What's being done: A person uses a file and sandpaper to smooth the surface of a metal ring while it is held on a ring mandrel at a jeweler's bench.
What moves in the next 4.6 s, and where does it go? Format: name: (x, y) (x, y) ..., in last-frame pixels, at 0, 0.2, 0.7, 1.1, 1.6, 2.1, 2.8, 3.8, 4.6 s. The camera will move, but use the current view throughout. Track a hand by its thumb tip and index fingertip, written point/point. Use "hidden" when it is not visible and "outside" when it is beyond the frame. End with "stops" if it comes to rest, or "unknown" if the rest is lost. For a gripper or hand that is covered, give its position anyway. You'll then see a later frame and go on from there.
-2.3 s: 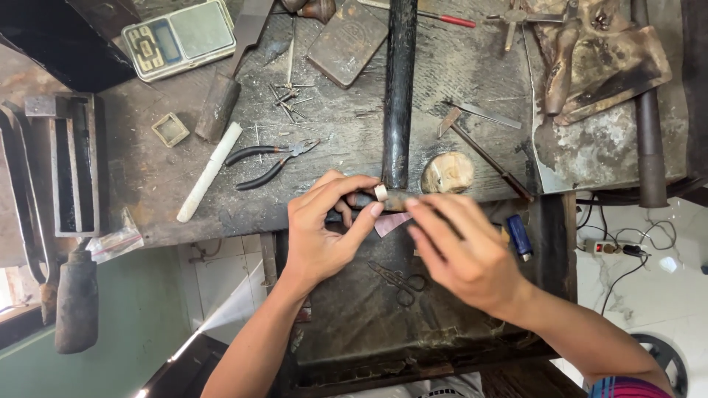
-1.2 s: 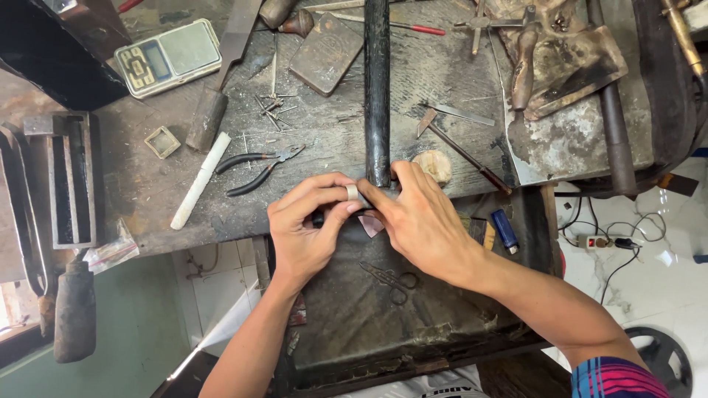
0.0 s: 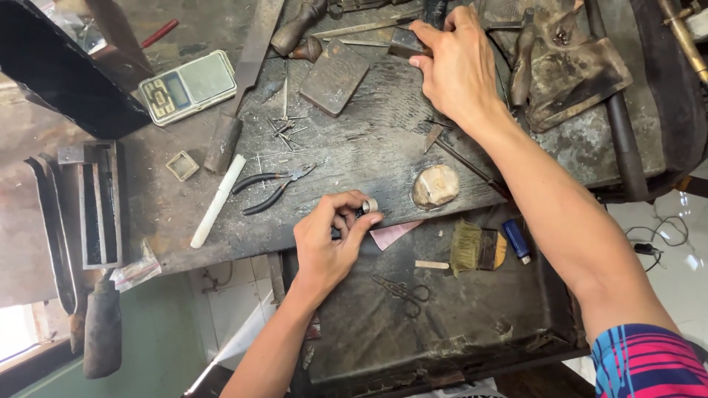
silver metal ring: (371, 206) (370, 204) (371, 207) (373, 207) (374, 206) (382, 213) (377, 202) (356, 121) (385, 135)
small jeweler's hammer: (460, 158) (460, 158) (463, 160) (469, 118) stops
tapered steel ring mandrel: (616, 105) (616, 105) (616, 105) (616, 105) (616, 105) (616, 105) (636, 103) (423, 221) (392, 227)
steel tweezers: (465, 128) (465, 128) (465, 128) (462, 101) (474, 95) stops
left hand: (378, 213)/(361, 208) (373, 212)/(369, 209) (373, 211)/(362, 205) (375, 216)/(368, 198) (372, 214)/(367, 191) (384, 217)/(384, 216) (379, 208)/(378, 201) (348, 123)/(354, 113) (371, 126)/(399, 140)
right hand: (414, 57)/(416, 21) (428, 82)/(431, 33) (484, 180)/(476, 169) (488, 134)/(476, 126) (475, 194)/(472, 191) (478, 239)/(475, 237) (644, 154)/(654, 154) (471, 305)/(470, 314) (481, 144)/(480, 123)

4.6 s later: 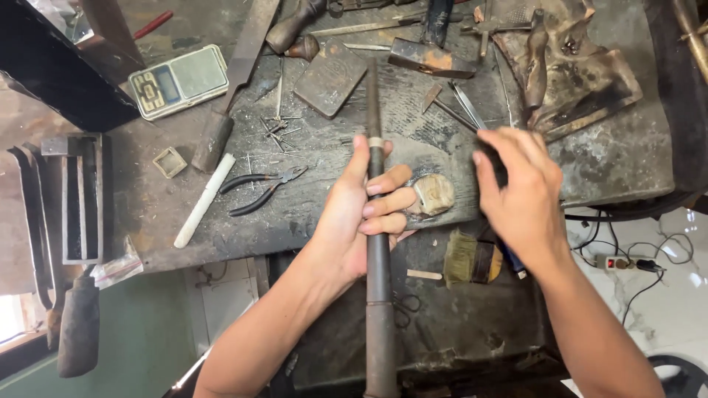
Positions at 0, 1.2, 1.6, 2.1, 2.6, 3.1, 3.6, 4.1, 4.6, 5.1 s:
small jeweler's hammer: (465, 122) (434, 149) (436, 148) (447, 138) (433, 151) (446, 144) (444, 146) (432, 153) (443, 144) (428, 154)
tapered steel ring mandrel: (378, 238) (384, 221) (392, 223) (391, 222) (394, 223) (390, 226) (389, 224) (386, 224) stops
left hand: (361, 132)/(389, 148) (375, 126)/(381, 168) (382, 128)/(402, 127) (381, 127)/(393, 152) (379, 129)/(400, 137) (379, 132)/(396, 143) (373, 132)/(394, 144) (372, 129)/(391, 145) (367, 132)/(395, 144) (369, 133)/(391, 133)
right hand: (477, 155)/(477, 133) (455, 155)/(442, 137) (460, 160)/(446, 142) (461, 157)/(451, 137) (454, 164)/(443, 144) (461, 165)/(450, 144) (454, 170)/(441, 148) (449, 169)/(439, 148) stops

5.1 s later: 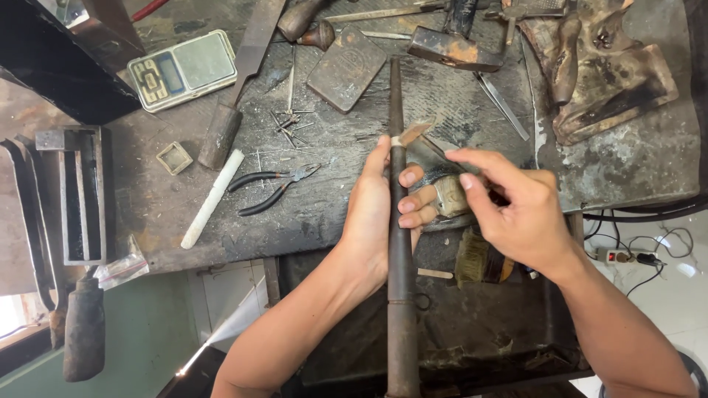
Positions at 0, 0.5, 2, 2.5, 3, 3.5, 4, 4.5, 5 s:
small jeweler's hammer: (451, 159) (457, 158) (457, 156) (470, 148) (446, 165) (456, 157) (460, 150) (450, 164) (461, 151)
left hand: (388, 134)/(411, 135) (385, 131)/(397, 158) (384, 129)/(396, 186) (382, 131)/(394, 174) (386, 134)/(408, 150) (387, 132)/(401, 171) (379, 136)/(400, 155) (385, 135)/(408, 157) (384, 132)/(405, 161)

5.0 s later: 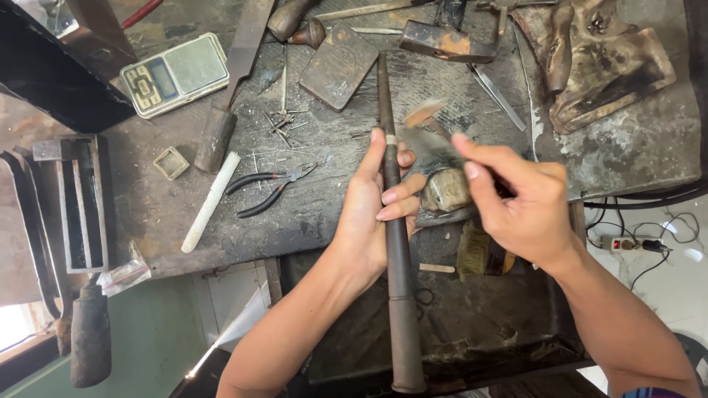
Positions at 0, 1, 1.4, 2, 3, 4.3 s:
silver metal ring: (391, 139) (388, 139) (389, 140) (385, 139) (414, 151) (344, 112)
small jeweler's hammer: (457, 144) (444, 156) (439, 158) (438, 160) (474, 251) (470, 291)
tapered steel ring mandrel: (396, 227) (392, 226) (397, 226) (387, 225) (423, 199) (401, 210)
left hand: (378, 128)/(400, 157) (377, 128)/(395, 152) (377, 130)/(402, 147) (375, 134)/(401, 147) (399, 146)/(443, 147) (364, 108)/(373, 120)
right hand: (464, 172)/(451, 147) (462, 173)/(452, 151) (462, 174)/(450, 149) (460, 173)/(447, 150) (432, 289)/(461, 290) (442, 302)/(480, 321)

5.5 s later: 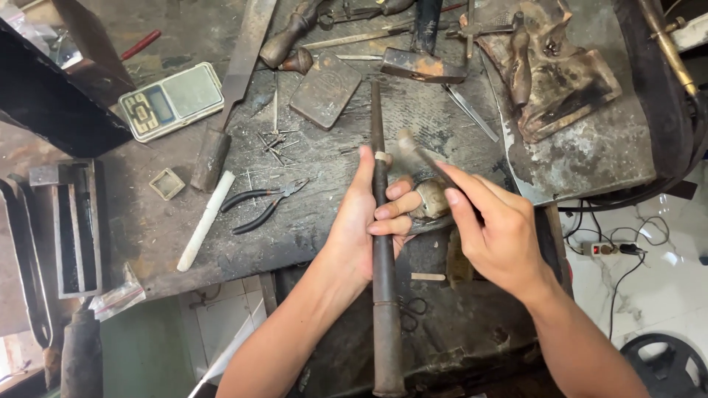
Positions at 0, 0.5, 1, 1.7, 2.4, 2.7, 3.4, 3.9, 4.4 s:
small jeweler's hammer: (440, 174) (428, 177) (451, 169) (444, 173) (422, 180) (441, 172) (424, 181) (434, 177) (439, 178)
right hand: (450, 188)/(434, 162) (448, 191)/(431, 176) (460, 191)/(447, 177) (454, 194)/(443, 181) (443, 198)/(431, 182) (447, 196)/(435, 180) (443, 193)/(432, 180) (450, 191)/(438, 178) (448, 193)/(434, 183)

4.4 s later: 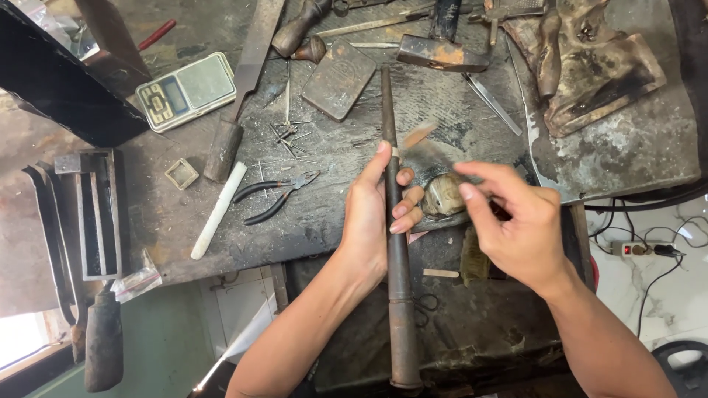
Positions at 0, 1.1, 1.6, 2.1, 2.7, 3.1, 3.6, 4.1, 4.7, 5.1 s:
small jeweler's hammer: (454, 170) (452, 165) (438, 174) (448, 166) (437, 173) (446, 165) (429, 173) (441, 162) (435, 171) (431, 172)
tapered steel ring mandrel: (397, 232) (391, 227) (393, 226) (397, 226) (394, 230) (391, 229) (387, 231) (383, 229) (394, 229) (386, 228)
left hand: (387, 137)/(399, 164) (375, 136)/(392, 158) (377, 133)/(400, 153) (376, 134)/(402, 155) (373, 141)/(400, 157) (368, 139)/(398, 152) (366, 138)/(389, 168) (370, 133)/(391, 156) (372, 142)/(407, 152) (369, 134)/(396, 157)
right hand: (463, 187)/(448, 175) (457, 185)/(446, 171) (457, 183)/(446, 171) (463, 180)/(454, 168) (457, 184)/(446, 174) (453, 185)/(439, 171) (452, 185)/(433, 172) (454, 181)/(440, 168) (451, 188)/(436, 170) (448, 187)/(436, 171)

